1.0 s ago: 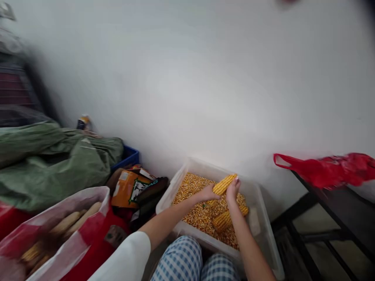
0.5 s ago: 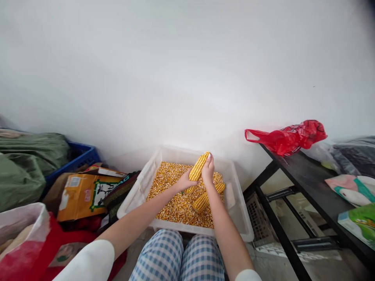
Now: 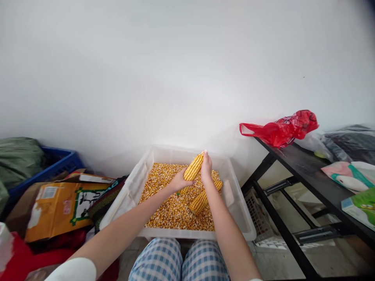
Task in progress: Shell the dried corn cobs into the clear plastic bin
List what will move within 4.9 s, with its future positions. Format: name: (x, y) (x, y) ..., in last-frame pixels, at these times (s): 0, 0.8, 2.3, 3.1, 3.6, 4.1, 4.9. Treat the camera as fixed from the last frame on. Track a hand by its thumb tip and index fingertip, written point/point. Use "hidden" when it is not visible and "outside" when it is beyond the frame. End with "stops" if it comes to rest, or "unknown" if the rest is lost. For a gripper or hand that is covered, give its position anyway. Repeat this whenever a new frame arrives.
dried yellow corn cob: (194, 166) (196, 168) (200, 174) (195, 166) (187, 172) (175, 175) (182, 184)
left hand: (194, 183)/(193, 172) (193, 185)/(193, 173) (195, 192)/(196, 179) (193, 182)/(187, 173) (191, 186)/(190, 181) (174, 176)/(180, 174) (178, 188)/(183, 180)
right hand: (207, 153)/(200, 155) (211, 154)/(204, 157) (222, 158)/(211, 161) (205, 157)/(195, 159) (198, 158)/(193, 164) (176, 184)/(176, 177) (184, 196)/(187, 183)

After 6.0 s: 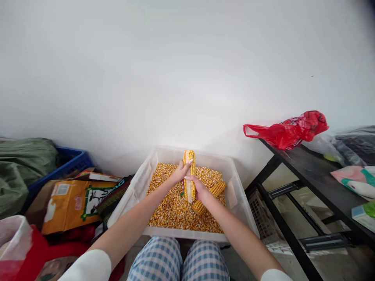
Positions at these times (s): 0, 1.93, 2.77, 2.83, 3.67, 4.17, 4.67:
left hand: (191, 162)/(189, 165) (175, 156)/(183, 162) (172, 152)/(183, 157) (171, 151)/(182, 157) (178, 153)/(183, 156) (179, 154)/(183, 156) unknown
right hand: (187, 176)/(184, 182) (182, 183)/(181, 183) stops

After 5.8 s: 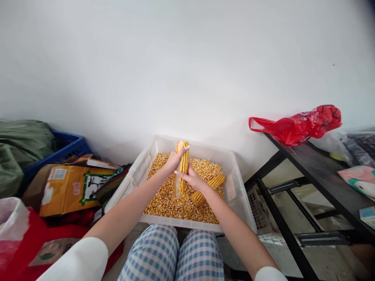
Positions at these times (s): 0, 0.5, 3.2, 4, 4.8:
dried yellow corn cob: (182, 169) (182, 168) (163, 187) (177, 157) (175, 154)
right hand: (178, 173)/(181, 157) (176, 173)/(180, 158) (171, 188)/(166, 184) (186, 166)/(181, 161) (176, 177)/(181, 158)

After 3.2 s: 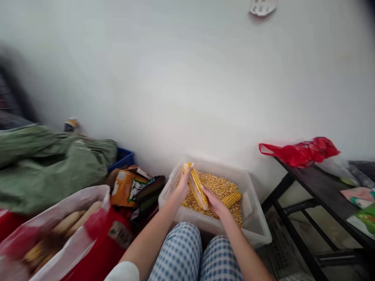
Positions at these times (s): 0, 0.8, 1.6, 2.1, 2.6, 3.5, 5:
dried yellow corn cob: (196, 187) (204, 169) stops
right hand: (202, 188)/(197, 187) (212, 175)/(207, 172) (204, 183)/(206, 171) (204, 181)/(204, 173) (206, 179)/(204, 173) (206, 179)/(202, 175) (202, 181)/(203, 181)

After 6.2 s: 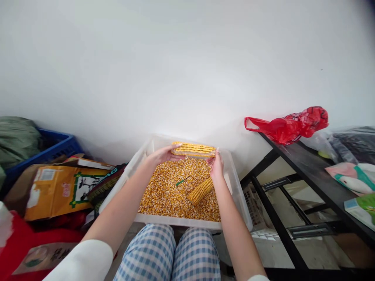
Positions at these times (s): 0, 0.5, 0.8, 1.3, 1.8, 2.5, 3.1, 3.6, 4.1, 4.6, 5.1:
dried yellow corn cob: (194, 151) (198, 161) (199, 162) (193, 149) (176, 163) (174, 172) (177, 172) (176, 173) (176, 173) (176, 173) (172, 171)
small green-handled tool: (182, 182) (182, 182) (182, 182) (182, 182) (181, 184) (192, 158) (189, 167) (182, 167) (181, 169) (180, 172) (175, 168)
left hand: (180, 147)/(182, 148) (198, 173)/(200, 169) (202, 174)/(205, 170) (198, 159)/(198, 156) (183, 155)/(182, 153) (182, 152)/(184, 153) (188, 151)/(187, 160) (187, 150)/(187, 160) (186, 150)/(187, 161) (187, 151)/(186, 161) (179, 145)/(178, 155)
right hand: (220, 150)/(214, 154) (212, 149)/(211, 145) (209, 150)/(214, 145) (204, 156)/(200, 154) (183, 188)/(182, 186) (189, 159)/(191, 159) (186, 167)/(185, 170) (184, 170)/(185, 176) (183, 171)/(183, 178) (179, 172)/(179, 180) (176, 169)/(176, 174)

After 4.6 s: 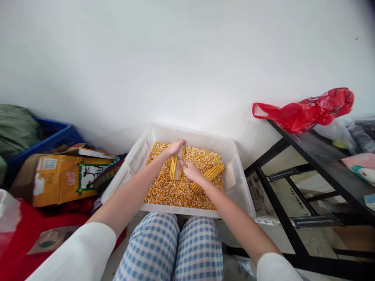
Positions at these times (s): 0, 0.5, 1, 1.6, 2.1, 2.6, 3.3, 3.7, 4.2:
small green-handled tool: (181, 162) (176, 158) (177, 157) (176, 163) (175, 167) (176, 172) (179, 178) (168, 160) (169, 156)
left hand: (188, 140)/(188, 150) (180, 134)/(179, 144) (175, 133)/(178, 143) (172, 134)/(176, 143) (164, 137)/(169, 143) (160, 138)/(165, 144) (160, 139)/(164, 143) (164, 136)/(169, 142) (167, 132)/(173, 143)
right hand: (180, 161)/(180, 170) (177, 159)/(177, 163) (179, 159)/(182, 162) (179, 165)/(180, 166) (180, 172)/(181, 171) (183, 176)/(184, 176) (189, 182)/(187, 180) (177, 163)/(180, 165) (177, 160)/(178, 162)

